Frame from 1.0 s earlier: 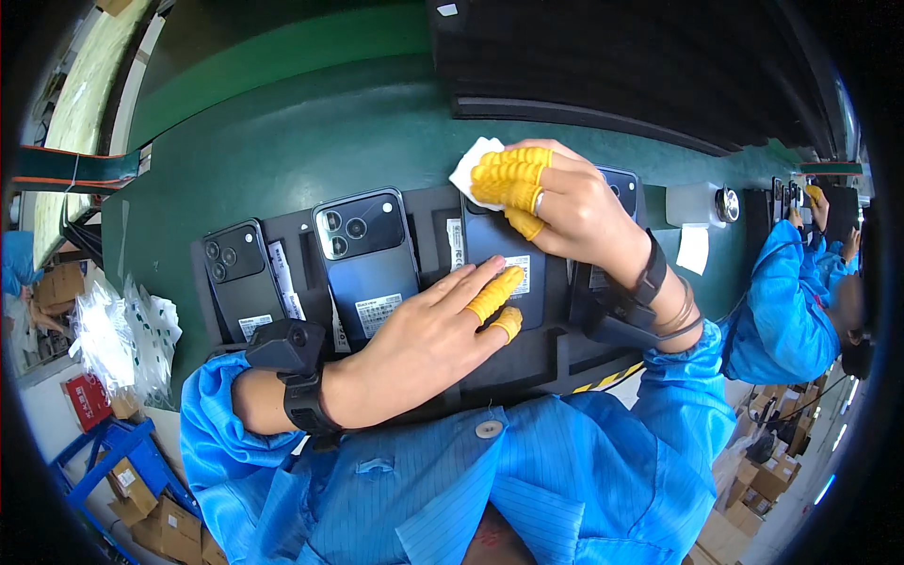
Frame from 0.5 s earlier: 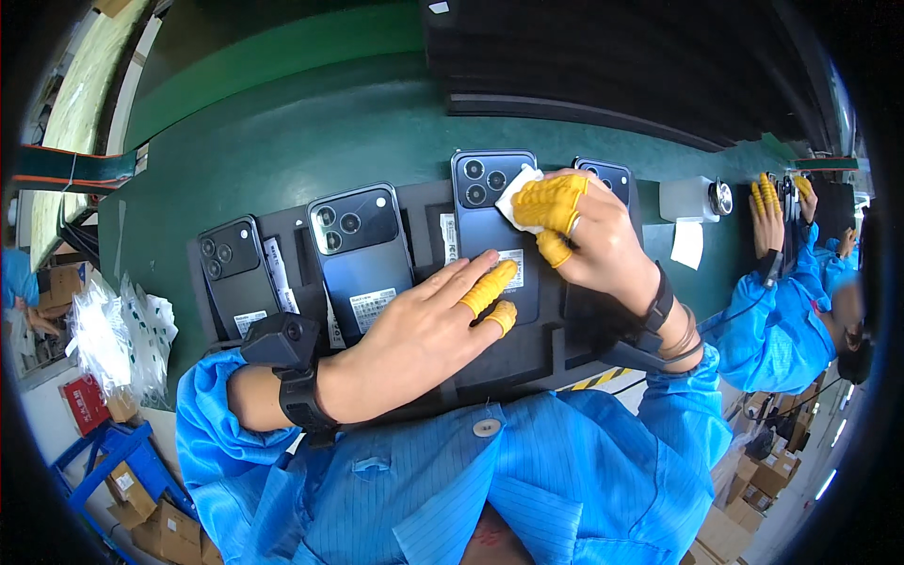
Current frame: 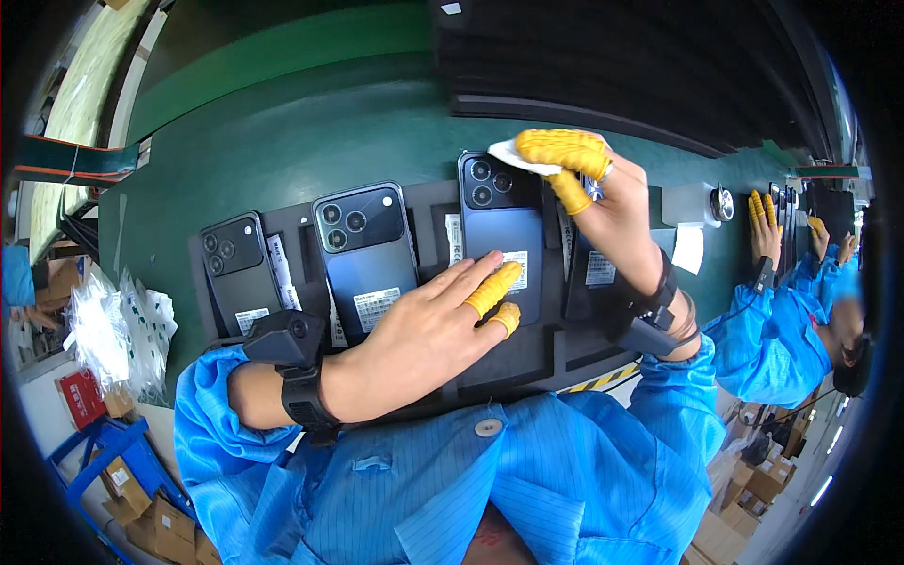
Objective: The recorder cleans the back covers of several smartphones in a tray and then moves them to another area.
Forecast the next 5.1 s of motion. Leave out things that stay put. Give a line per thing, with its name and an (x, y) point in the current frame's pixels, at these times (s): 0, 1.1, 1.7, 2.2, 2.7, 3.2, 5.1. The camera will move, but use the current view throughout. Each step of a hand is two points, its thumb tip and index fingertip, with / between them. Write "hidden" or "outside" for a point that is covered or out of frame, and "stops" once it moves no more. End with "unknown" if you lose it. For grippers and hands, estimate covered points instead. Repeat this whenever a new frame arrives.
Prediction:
white cleaning wipe: (520, 157) (491, 176) (349, 229) (340, 214) (333, 212) (375, 226) (365, 217)
left hand: (475, 337)/(499, 314) (403, 374)/(397, 344) (415, 385)/(404, 361) (417, 380)/(408, 354) (415, 382)/(403, 359) (412, 380)/(401, 360) (417, 382)/(411, 349)
right hand: (545, 173)/(536, 150) (518, 168)/(492, 137) (397, 261)/(369, 250) (385, 252)/(363, 242) (378, 243)/(349, 227) (406, 264)/(384, 248) (401, 250)/(386, 237)

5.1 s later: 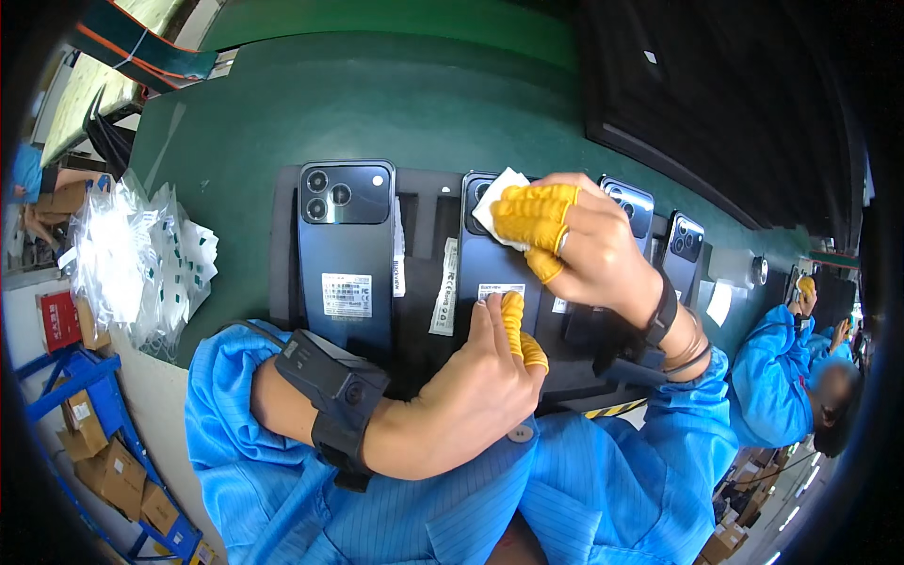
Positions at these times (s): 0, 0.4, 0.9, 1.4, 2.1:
white cleaning wipe: (500, 205) (579, 226) (489, 113) (386, 144) (354, 174)
left hand: (500, 381)/(503, 347) (499, 377)/(507, 342) (452, 350)/(447, 316) (438, 368)/(432, 337) (447, 374)/(442, 340)
right hand: (527, 247)/(519, 231) (597, 228)/(588, 214) (513, 126)/(493, 101) (408, 151)/(386, 137) (408, 215)/(387, 199)

